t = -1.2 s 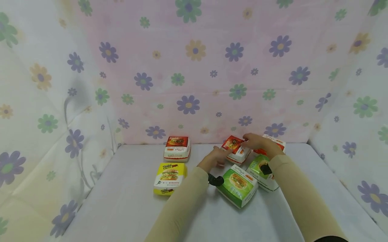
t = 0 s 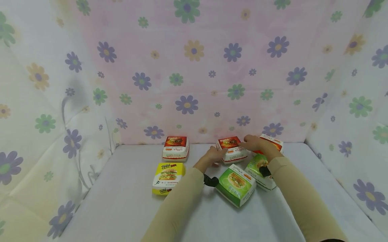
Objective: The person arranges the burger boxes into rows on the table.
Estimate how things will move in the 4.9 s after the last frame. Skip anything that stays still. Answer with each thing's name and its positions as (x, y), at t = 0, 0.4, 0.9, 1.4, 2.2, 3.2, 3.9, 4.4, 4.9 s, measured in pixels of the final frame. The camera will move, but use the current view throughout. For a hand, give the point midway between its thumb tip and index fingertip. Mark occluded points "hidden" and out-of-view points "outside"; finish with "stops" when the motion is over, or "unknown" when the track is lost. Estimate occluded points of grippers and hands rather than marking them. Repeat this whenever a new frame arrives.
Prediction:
red and white burger box: (232, 149) (230, 149) (230, 148) (226, 143) (214, 143) (212, 146) stops
left hand: (215, 148) (219, 151) (218, 149) (214, 144) (201, 144) (200, 146) (200, 147) (200, 147) (198, 143)
right hand: (238, 144) (236, 145) (235, 153) (230, 145) (218, 145) (217, 146) (217, 147) (218, 146) (222, 145)

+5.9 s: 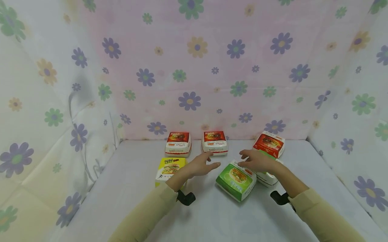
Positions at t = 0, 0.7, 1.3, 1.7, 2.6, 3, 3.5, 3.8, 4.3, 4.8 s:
green and white burger box: (236, 180) (236, 181) (226, 182) (226, 182) (226, 182) (227, 182) (227, 182) (227, 182) (226, 182) (221, 172)
left hand: (213, 159) (220, 175) (217, 166) (214, 169) (209, 176) (210, 172) (210, 185) (211, 180) (210, 177) (206, 167)
right hand: (233, 160) (232, 167) (231, 177) (229, 171) (229, 176) (232, 179) (231, 176) (232, 181) (231, 183) (226, 173)

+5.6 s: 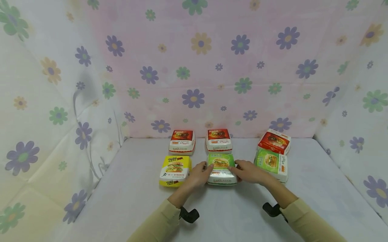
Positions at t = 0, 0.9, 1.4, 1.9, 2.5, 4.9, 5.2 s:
green and white burger box: (271, 165) (271, 165) (271, 165) (273, 165) (277, 167) (275, 176) (275, 176)
left hand: (206, 164) (206, 165) (211, 160) (217, 156) (224, 158) (258, 144) (253, 142)
right hand: (226, 170) (229, 174) (238, 170) (248, 170) (257, 176) (284, 143) (279, 153)

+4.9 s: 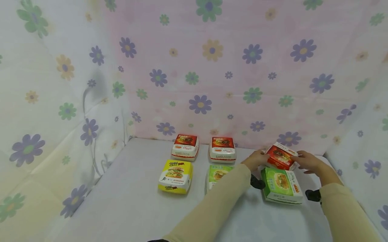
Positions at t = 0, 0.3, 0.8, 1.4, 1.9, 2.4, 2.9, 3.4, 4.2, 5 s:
red and white burger box: (281, 157) (278, 161) (276, 161) (276, 161) (274, 165) (275, 166) (274, 165) (271, 163) (261, 150) (262, 153)
left hand: (263, 155) (258, 153) (258, 158) (262, 166) (252, 160) (257, 165) (258, 171) (255, 163) (247, 152) (252, 156)
right hand: (290, 156) (284, 166) (289, 160) (282, 154) (282, 166) (284, 163) (282, 169) (278, 170) (268, 156) (273, 158)

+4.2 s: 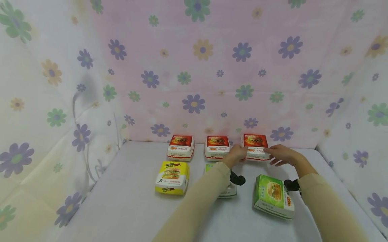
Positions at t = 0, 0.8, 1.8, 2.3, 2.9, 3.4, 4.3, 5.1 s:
left hand: (242, 149) (247, 153) (256, 184) (256, 193) (257, 181) (256, 185) (260, 194) unknown
right hand: (262, 152) (267, 154) (278, 178) (277, 182) (286, 193) (289, 193) (284, 197) unknown

